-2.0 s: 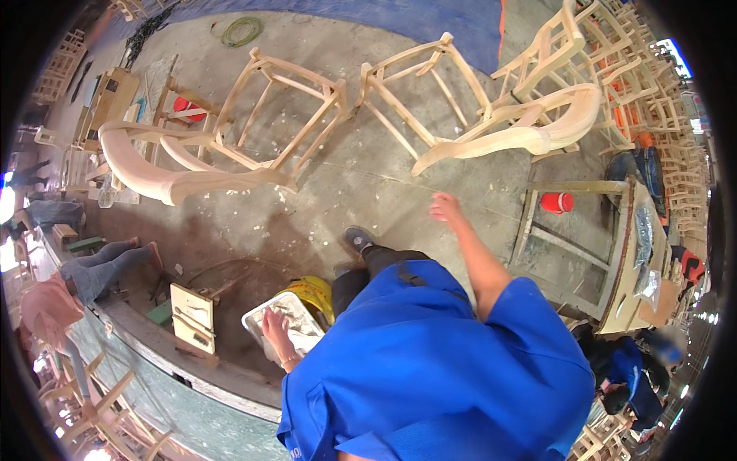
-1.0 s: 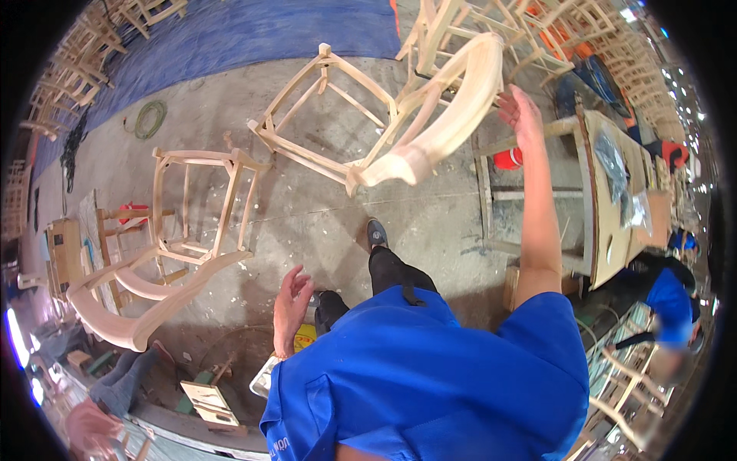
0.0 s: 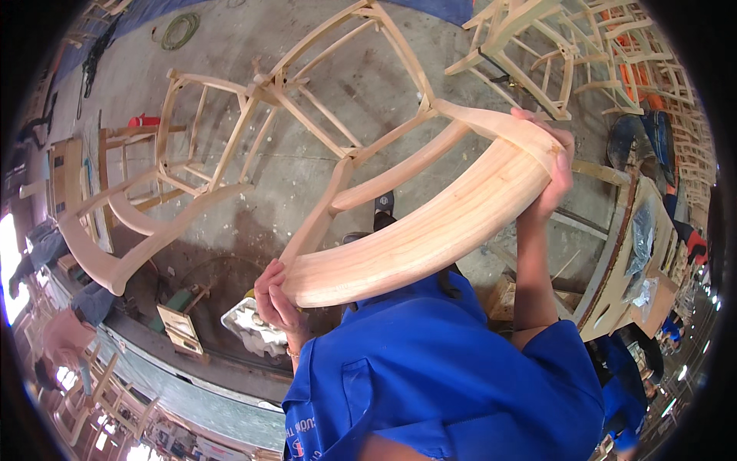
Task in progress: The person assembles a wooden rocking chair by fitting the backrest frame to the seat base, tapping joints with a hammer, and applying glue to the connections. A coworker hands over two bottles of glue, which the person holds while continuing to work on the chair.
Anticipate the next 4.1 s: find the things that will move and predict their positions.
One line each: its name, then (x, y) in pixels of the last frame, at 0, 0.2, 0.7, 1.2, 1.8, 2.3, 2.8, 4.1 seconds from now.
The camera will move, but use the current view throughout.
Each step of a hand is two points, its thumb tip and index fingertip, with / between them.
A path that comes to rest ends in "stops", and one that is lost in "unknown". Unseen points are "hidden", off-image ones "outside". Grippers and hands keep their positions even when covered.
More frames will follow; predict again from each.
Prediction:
unfinished wooden chair frame: (386, 150) (369, 165) (308, 147) (311, 158) (328, 185) (335, 206) (348, 215) (401, 213)
left hand: (270, 286)/(281, 276) (243, 292)/(235, 283) (178, 280)/(191, 260) (177, 292)/(188, 277) (212, 329)/(221, 309) (246, 349)/(249, 343) (266, 349)/(272, 352) (372, 376)/(372, 370)
right hand: (563, 150)/(536, 122) (477, 226)/(491, 166) (288, 232)/(280, 204) (278, 262)/(271, 236) (304, 301)/(290, 280) (324, 321)/(310, 308) (343, 310)/(335, 297) (372, 153)/(371, 135)

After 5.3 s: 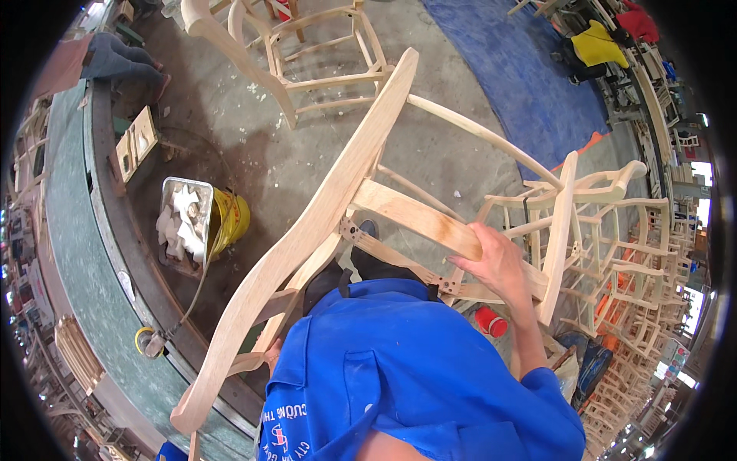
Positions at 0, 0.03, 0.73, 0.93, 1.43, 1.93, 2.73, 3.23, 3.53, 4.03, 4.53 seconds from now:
unfinished wooden chair frame: (374, 225) (375, 225) (378, 173) (373, 144) (336, 46) (330, 15) outside outside outside (333, 4) (374, 20)
unfinished wooden chair frame: (288, 63) (288, 63) (288, 63) (288, 63) (288, 63) (288, 63) (288, 63) (288, 63) (264, 7) (282, 22) (318, 56)
left hand: (257, 343)/(259, 332) (257, 342)/(259, 332) (259, 308)/(262, 296) (263, 285)/(265, 272) (269, 209)/(272, 198) (285, 137)/(289, 133) (303, 98)/(306, 112) (277, 189)/(283, 197) (273, 207)/(279, 213) (336, 257)/(336, 261) (324, 275)/(326, 276)
right hand: (455, 260)/(472, 231) (455, 259)/(473, 229) (472, 206)/(484, 179) (480, 163)/(493, 134) outside outside outside (271, 30)/(267, 30) (196, 44)/(208, 5) (225, 59)/(220, 23) (323, 87)/(292, 44)

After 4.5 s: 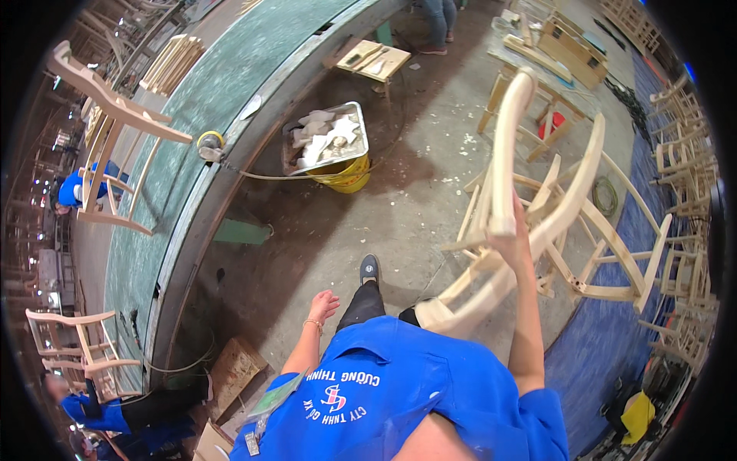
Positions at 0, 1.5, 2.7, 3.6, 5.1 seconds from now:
unfinished wooden chair frame: (564, 236) (564, 238) (568, 223) (621, 183) (595, 228)
unfinished wooden chair frame: (512, 207) (470, 238) (478, 216) stops
long thin wood strip: hidden hidden (588, 92) (635, 166) hidden
left hand: (333, 289)/(333, 288) (371, 114)/(368, 121) (564, 94)/(560, 90) (588, 127)/(587, 128) (562, 207)/(568, 206)
right hand: (485, 231)/(512, 186) (548, 209)/(574, 202) (538, 200)/(566, 200) (596, 127)/(595, 130) (546, 229)/(554, 238)

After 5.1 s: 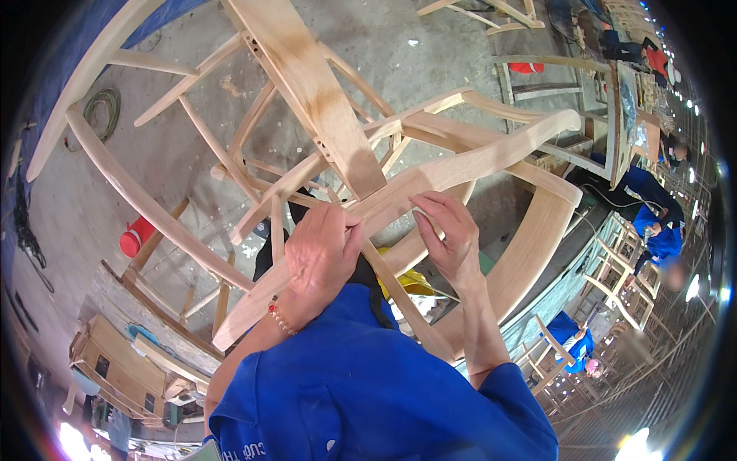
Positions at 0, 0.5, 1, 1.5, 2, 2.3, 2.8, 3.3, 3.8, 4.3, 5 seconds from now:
unfinished wooden chair frame: (311, 156) (303, 170) (320, 176) (276, 206) (287, 209) (287, 214) (310, 151) (323, 149) stops
long thin wood strip: hidden (273, 207) (152, 208) (174, 174) (128, 314) (126, 326) (105, 352) hidden hidden hidden hidden
left hand: (353, 224)/(347, 224) (301, 188)/(294, 179) (153, 248)/(149, 238) (168, 216)/(160, 209) (180, 203)/(161, 202) (181, 204)/(161, 204) (292, 208)/(282, 207) (342, 209)/(338, 204) (342, 206)/(338, 207) (353, 201)/(350, 201) (352, 201)/(348, 204)
right hand: (419, 217)/(418, 199) (433, 199)/(428, 184) (439, 195)/(432, 183) (470, 156)/(459, 160) (477, 132)/(479, 151) (475, 138)/(470, 154) (455, 144)/(444, 155) (446, 159)/(432, 165) (397, 200)/(394, 187) (394, 203)/(393, 192) (411, 185)/(405, 172)

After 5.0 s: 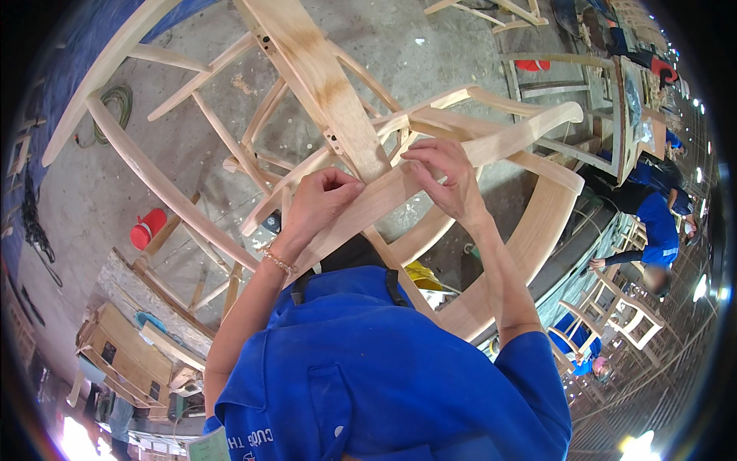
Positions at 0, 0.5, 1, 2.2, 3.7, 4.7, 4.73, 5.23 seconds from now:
small wood sliver: (378, 176) (377, 178) (374, 178) (372, 168) (370, 229) (374, 180) stops
left hand: (359, 186)/(355, 189) (359, 186)/(355, 190) (353, 191)/(351, 194) (353, 179)/(346, 181) (361, 237)/(355, 228) (355, 194)/(348, 192) (355, 192)/(348, 191) (363, 189)/(353, 188)
right hand: (415, 170)/(410, 157) (412, 179)/(403, 168) (413, 178)/(405, 168) (401, 182)/(395, 166) (384, 226)/(385, 221) (404, 181)/(399, 171) (409, 177)/(403, 166) (413, 204)/(398, 183)

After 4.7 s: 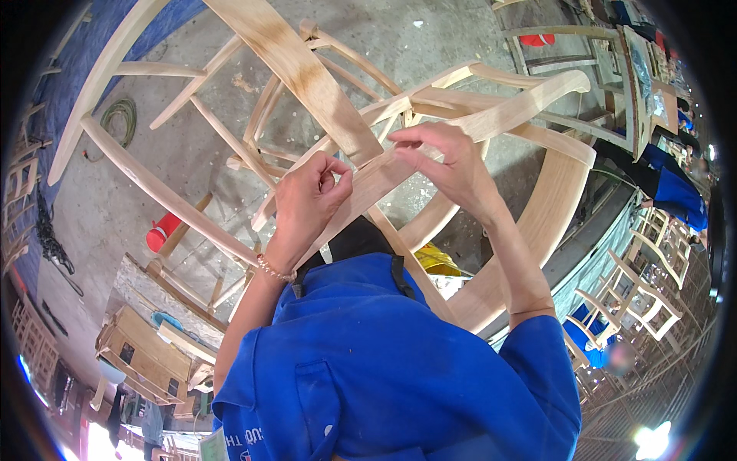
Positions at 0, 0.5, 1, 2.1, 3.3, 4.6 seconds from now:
unfinished wooden chair frame: (328, 127) (328, 127) (328, 127) (328, 127) (304, 128) (232, 151)
left hand: (348, 179)/(342, 178) (358, 176)/(348, 175) (353, 170)/(346, 168) (356, 165)/(346, 147) (299, 165)/(293, 147) (188, 348)/(184, 352)
right hand: (399, 158)/(394, 148) (411, 187)/(391, 166) (400, 203)/(379, 175) (389, 148)/(396, 143) (420, 107)/(410, 102) (335, 191)/(326, 180)

